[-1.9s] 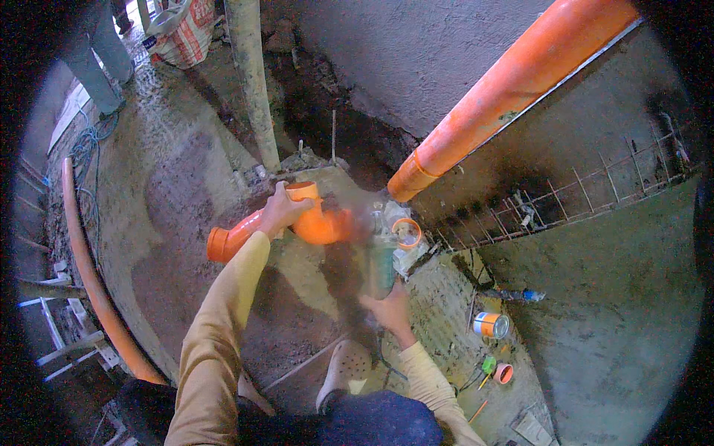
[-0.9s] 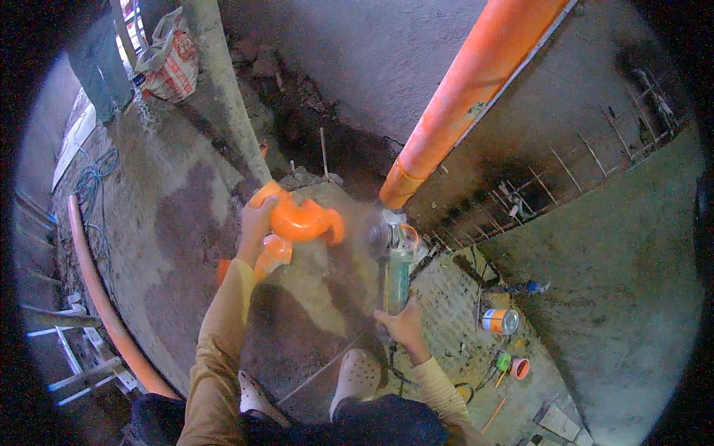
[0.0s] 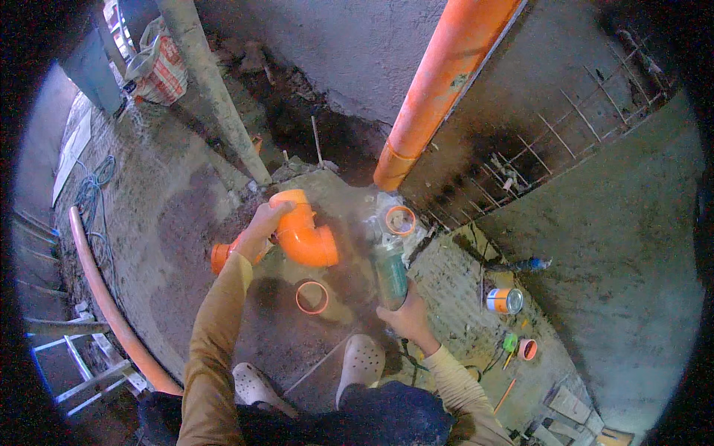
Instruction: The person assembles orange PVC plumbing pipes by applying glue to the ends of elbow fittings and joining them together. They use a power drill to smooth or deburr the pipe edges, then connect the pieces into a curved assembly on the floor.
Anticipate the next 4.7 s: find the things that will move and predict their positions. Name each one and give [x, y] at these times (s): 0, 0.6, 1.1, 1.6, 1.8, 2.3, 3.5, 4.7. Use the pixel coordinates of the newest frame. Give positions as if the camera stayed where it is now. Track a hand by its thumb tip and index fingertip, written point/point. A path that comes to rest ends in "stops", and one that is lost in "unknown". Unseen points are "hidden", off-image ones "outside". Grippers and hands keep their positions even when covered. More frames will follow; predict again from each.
orange PVC trap elbow fitting: [303, 234] [302, 214] [304, 208] [300, 207] [296, 196] [324, 237] [346, 266] [346, 266]
teal angle grinder: [388, 265] [386, 269] [384, 271] [383, 271] [382, 271] [410, 288] [418, 319] [483, 400]
left hand: [288, 203]/[296, 207] [299, 198]/[296, 175] [299, 189]/[293, 170] [289, 184]/[282, 170] [281, 173]/[281, 166] [336, 253]/[302, 228] [397, 316]/[398, 307] [393, 339]/[394, 330]
right hand: [378, 307]/[403, 276] [381, 312]/[404, 281] [380, 313]/[402, 282] [377, 315]/[398, 285] [378, 315]/[398, 286] [396, 324]/[400, 318] [393, 359]/[396, 339] [467, 401]/[467, 405]

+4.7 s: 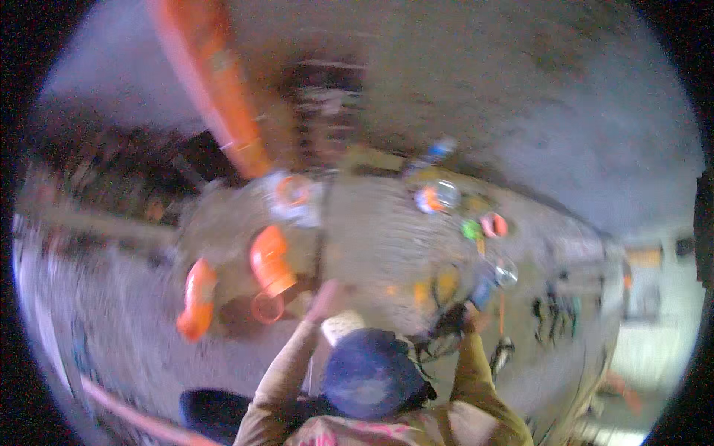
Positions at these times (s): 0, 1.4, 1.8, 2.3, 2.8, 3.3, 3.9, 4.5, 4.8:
orange PVC trap elbow fitting: [271, 260] [201, 314] [250, 298] [268, 293] [263, 300] [241, 329] [237, 326] [226, 325] [259, 340]
orange hacksaw blade: [501, 313] [501, 313] [501, 313] [491, 293] [476, 265] [399, 292] [280, 320] [287, 310] [295, 281]
left hand: [355, 292]/[352, 284] [219, 309]/[222, 298] [260, 280]/[258, 272] [263, 293]/[262, 283] [274, 309]/[245, 273] [257, 342]/[220, 306] [255, 341]/[214, 308] [242, 331]/[205, 307] [256, 337]/[259, 322]
right hand: [471, 299]/[475, 302] [380, 255]/[384, 248] [488, 322]/[491, 321] [502, 301]/[506, 300] [475, 296]/[476, 291] [323, 298]/[309, 288] [303, 328]/[307, 327] [320, 320]/[326, 324] [316, 305]/[320, 299]

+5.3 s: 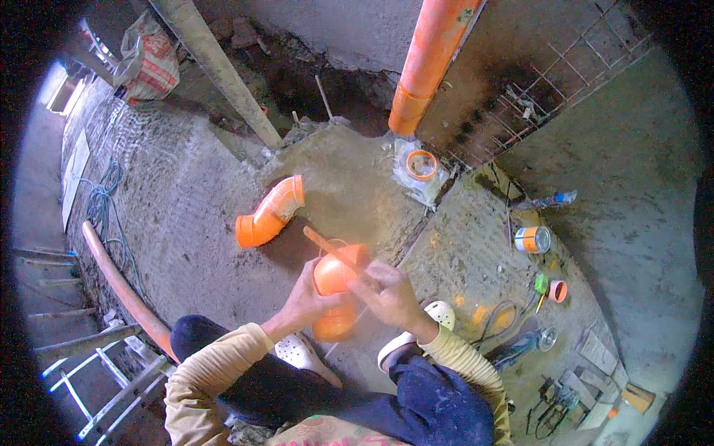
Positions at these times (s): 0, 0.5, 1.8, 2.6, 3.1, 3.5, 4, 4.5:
orange PVC trap elbow fitting: [338, 288] [342, 299] [349, 300] [339, 283] [338, 284] [343, 291] [339, 290] [338, 284]
orange hacksaw blade: [334, 252] [337, 274] [349, 279] [362, 281] [370, 283] [349, 251] [343, 252] [337, 252]
left hand: [347, 294]/[329, 260] [353, 302]/[347, 274] [357, 301]/[347, 273] [347, 292]/[320, 253] [343, 288]/[337, 261] [342, 287]/[352, 274] [332, 279]/[348, 279] [326, 264]/[334, 258]
right hand: [351, 285]/[354, 277] [362, 303]/[363, 283] [371, 293]/[371, 289] [393, 285]/[396, 283] [390, 284]/[395, 282] [385, 268]/[387, 267] [388, 280]/[391, 281] [382, 269]/[386, 266]

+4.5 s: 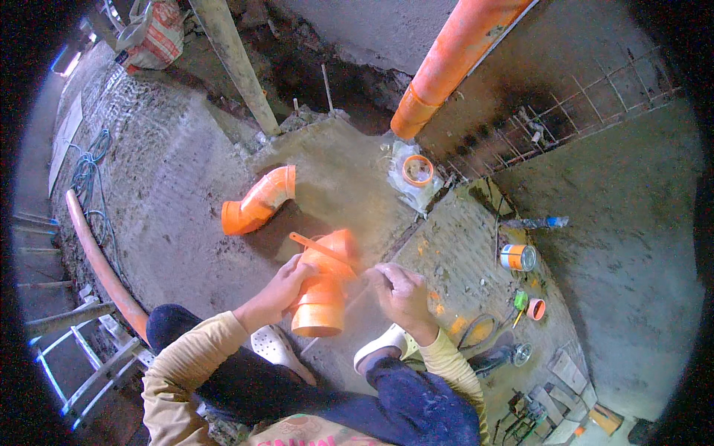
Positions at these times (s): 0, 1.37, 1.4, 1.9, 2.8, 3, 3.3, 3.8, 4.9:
orange PVC trap elbow fitting: [324, 283] [312, 257] [312, 253] [288, 232] [301, 236] [300, 233] [300, 236] [311, 251] [279, 216]
orange hacksaw blade: [327, 252] [409, 220] [400, 222] [359, 253] [382, 265] [381, 263] [381, 260] [363, 280] [353, 255]
left hand: [314, 263]/[321, 256] [328, 297]/[310, 237] [327, 293]/[309, 233] [301, 270]/[282, 207] [307, 272]/[285, 204] [310, 268]/[288, 203] [308, 268]/[284, 207] [314, 287]/[287, 218] [291, 253]/[257, 192]
right hand: [371, 273]/[374, 271] [357, 272]/[351, 268] [358, 272]/[353, 267] [379, 280]/[386, 292] [388, 290]/[388, 301] [391, 286]/[388, 283] [391, 285]/[385, 282] [377, 300]/[376, 300] [385, 282]/[387, 279]

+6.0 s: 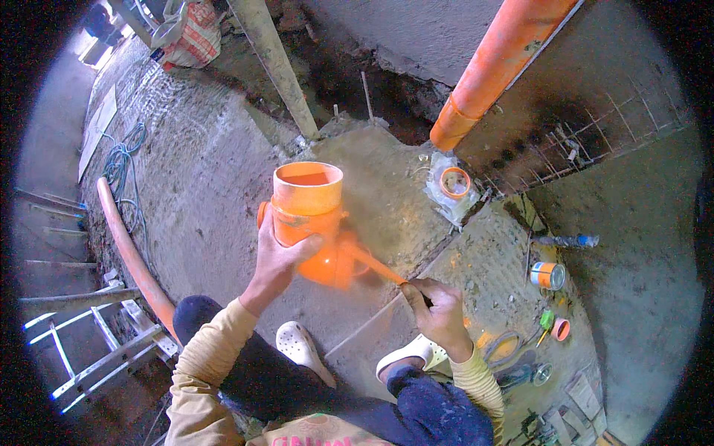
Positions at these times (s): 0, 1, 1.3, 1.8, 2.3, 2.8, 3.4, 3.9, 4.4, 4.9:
orange PVC trap elbow fitting: [312, 226] [303, 220] [313, 229] [311, 226] [328, 238] [339, 262] [340, 281] [355, 308] [363, 255] [402, 227]
orange hacksaw blade: [374, 264] [378, 288] [367, 293] [367, 300] [476, 277] stops
left hand: [319, 237]/[300, 194] [305, 210]/[301, 192] [299, 207]/[311, 200] [289, 205]/[309, 202] [315, 225]/[327, 216] [330, 250]/[337, 234] [347, 284]/[331, 260] [336, 313]/[352, 284] [367, 252]/[357, 227] [358, 221]/[356, 216]
right hand: [406, 291]/[407, 288] [410, 306]/[411, 302] [404, 302]/[407, 299] [410, 306]/[409, 300] [415, 289]/[412, 270] [375, 275]/[376, 262] [387, 294]/[393, 287] [373, 321]/[377, 283] [411, 269]/[412, 263] [423, 301]/[424, 293]

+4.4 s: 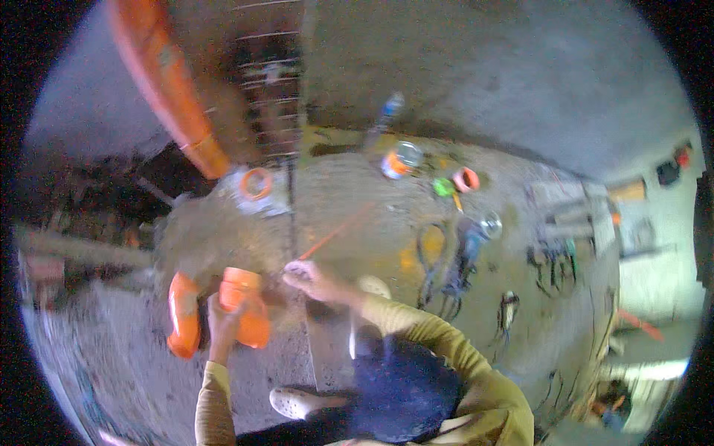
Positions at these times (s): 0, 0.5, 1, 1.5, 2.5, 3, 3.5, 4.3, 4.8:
orange PVC trap elbow fitting: [244, 307] [249, 260] stops
thin orange PVC ring: [249, 310] [249, 310] [249, 310] [249, 310] [249, 310] [249, 310] [249, 310] [249, 310] [226, 302]
short pinkish-orange PVC pipe piece: [465, 180] [465, 180] [465, 180] [471, 168] [251, 293] [234, 297] [185, 271] stops
left hand: [247, 301]/[229, 290] [229, 284]/[226, 281] [202, 319]/[198, 321] [187, 329]/[181, 343] [230, 305]/[234, 296] [228, 312]/[237, 308] [185, 306]/[186, 304] [246, 314]/[240, 311] [227, 308]/[221, 307]
right hand: [283, 280]/[284, 273] [320, 289]/[320, 280] [448, 187]/[450, 185] [458, 167]/[461, 163] [255, 308]/[241, 272] [232, 309]/[229, 278] [186, 260]/[181, 267] [195, 281]/[181, 269] [195, 281]/[181, 268]

